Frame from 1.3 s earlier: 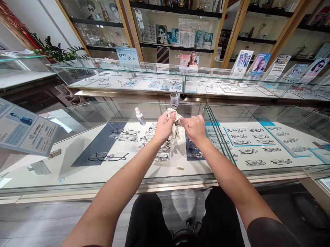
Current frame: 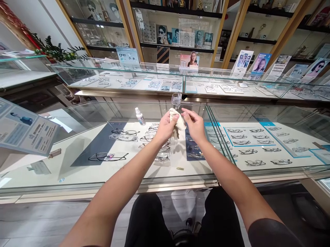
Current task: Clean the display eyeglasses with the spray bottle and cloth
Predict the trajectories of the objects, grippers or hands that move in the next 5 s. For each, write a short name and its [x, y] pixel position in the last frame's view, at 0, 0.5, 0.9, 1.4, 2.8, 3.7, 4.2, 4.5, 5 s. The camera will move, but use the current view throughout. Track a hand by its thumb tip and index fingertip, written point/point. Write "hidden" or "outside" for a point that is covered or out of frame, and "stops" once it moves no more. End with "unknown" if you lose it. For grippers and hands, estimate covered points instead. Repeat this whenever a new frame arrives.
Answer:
cream cleaning cloth: [178, 122] [181, 126] [179, 119] [179, 115] [180, 125] [178, 123] [175, 117] [177, 117] [175, 120]
thin metal-framed eyeglasses: [176, 106] [184, 109] [189, 108] [181, 117] [181, 124] [180, 121] [174, 113] [175, 115] [176, 120]
left hand: [181, 115]/[178, 115] [183, 117]/[186, 117] [175, 111]/[179, 113] [179, 114]/[181, 114] [181, 116]/[182, 118] [182, 116]/[180, 118] [177, 112]/[175, 111] [181, 116]/[177, 112] [173, 109]/[174, 114]
right hand: [184, 113]/[179, 113] [183, 114]/[180, 115] [190, 109]/[187, 111] [179, 119]/[179, 121] [186, 111]/[187, 122] [185, 112]/[188, 123] [177, 120]/[177, 121] unknown

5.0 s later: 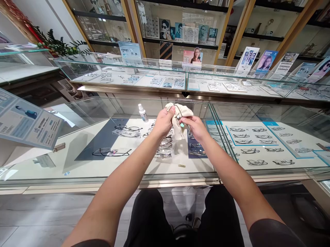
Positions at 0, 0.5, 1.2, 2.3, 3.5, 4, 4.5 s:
cream cleaning cloth: [179, 117] [179, 118] [188, 115] [201, 141] [195, 142] stops
thin metal-framed eyeglasses: [179, 117] [182, 120] [204, 103] [212, 96] [185, 111] [185, 102] [183, 101]
left hand: [177, 105]/[178, 111] [178, 105]/[178, 113] [179, 107]/[182, 108] [200, 138]/[202, 137] [188, 118]/[179, 107] [178, 108]/[166, 99] [176, 107]/[166, 98]
right hand: [180, 118]/[180, 121] [177, 121]/[178, 124] [203, 103]/[202, 106] [211, 101]/[208, 103] [194, 110]/[191, 113] [196, 109]/[210, 90] [192, 110]/[200, 95]

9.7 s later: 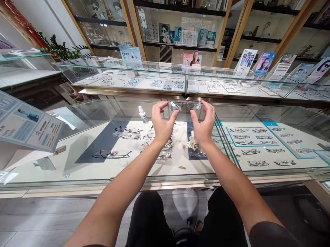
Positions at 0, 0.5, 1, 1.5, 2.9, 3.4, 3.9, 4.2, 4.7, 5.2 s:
thin metal-framed eyeglasses: [185, 105] [181, 106] [180, 104] [180, 107] [182, 109] [181, 109] [181, 113] [146, 124] [114, 148] [117, 146]
left hand: [178, 111]/[169, 103] [177, 110]/[164, 101] [178, 111]/[163, 102] [177, 110]/[164, 101] [185, 115]/[173, 100] [184, 113]/[182, 115] [183, 115]/[180, 118] [146, 123]/[144, 125] [112, 144]/[114, 145] [116, 144]/[121, 143]
right hand: [193, 111]/[200, 100] [189, 114]/[195, 102] [198, 106]/[195, 104] [197, 106]/[190, 106] [187, 113]/[188, 115] [184, 118]/[179, 115] [185, 118]/[183, 116] [193, 113]/[198, 123] [189, 117]/[199, 124] [188, 121]/[192, 119]

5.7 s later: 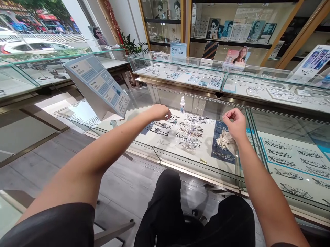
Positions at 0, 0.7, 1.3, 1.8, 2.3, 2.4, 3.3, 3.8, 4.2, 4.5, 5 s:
thin-rimmed eyeglasses with sleeved temples: [171, 119] [196, 101] [224, 107] [224, 109] [225, 105] [224, 105] [224, 109] [224, 109] [212, 102] [213, 102] [220, 104]
left hand: [166, 119]/[168, 119] [194, 103]/[190, 103] [223, 109]/[218, 111] [224, 110]/[217, 112] [221, 108]/[215, 109] [218, 108]/[213, 110] [224, 111]/[217, 112] [224, 112]/[217, 113] [214, 101]/[207, 104] [216, 101]/[208, 104] [220, 107]/[214, 110]
right hand: [223, 117]/[228, 117] [226, 113]/[233, 115] [225, 109]/[225, 112] [221, 112]/[223, 114] [228, 108]/[229, 112] [236, 106]/[235, 109] [225, 110]/[226, 108] [227, 113]/[234, 104] [229, 113]/[235, 107] [235, 108]/[249, 99] [234, 107]/[241, 94]

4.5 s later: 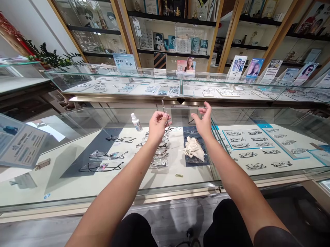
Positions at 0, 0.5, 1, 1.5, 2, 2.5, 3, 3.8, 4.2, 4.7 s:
thin-rimmed eyeglasses with sleeved temples: [166, 115] [175, 115] [176, 117] [178, 117] [182, 116] [188, 112] [190, 112] [185, 113] [181, 114] [176, 115]
small white spray bottle: [136, 121] [136, 121] [136, 121] [136, 121] [136, 121] [135, 119] [134, 110] [160, 118] [163, 119] [168, 120]
left hand: [170, 113]/[165, 117] [176, 118]/[173, 121] [178, 119]/[173, 121] [181, 122]/[178, 123] [170, 114]/[170, 118] [142, 121]/[130, 114] [143, 111]/[137, 109] [146, 101]/[164, 122] [160, 106]/[168, 118] [169, 111]/[171, 121]
right hand: [192, 114]/[201, 104] [190, 115]/[193, 101] [176, 126]/[175, 119] [176, 125]/[175, 122] [177, 122]/[178, 121] [184, 115]/[183, 115] [187, 113]/[184, 115] [184, 115]/[181, 119] [179, 119]/[177, 124] [177, 121]/[174, 126]

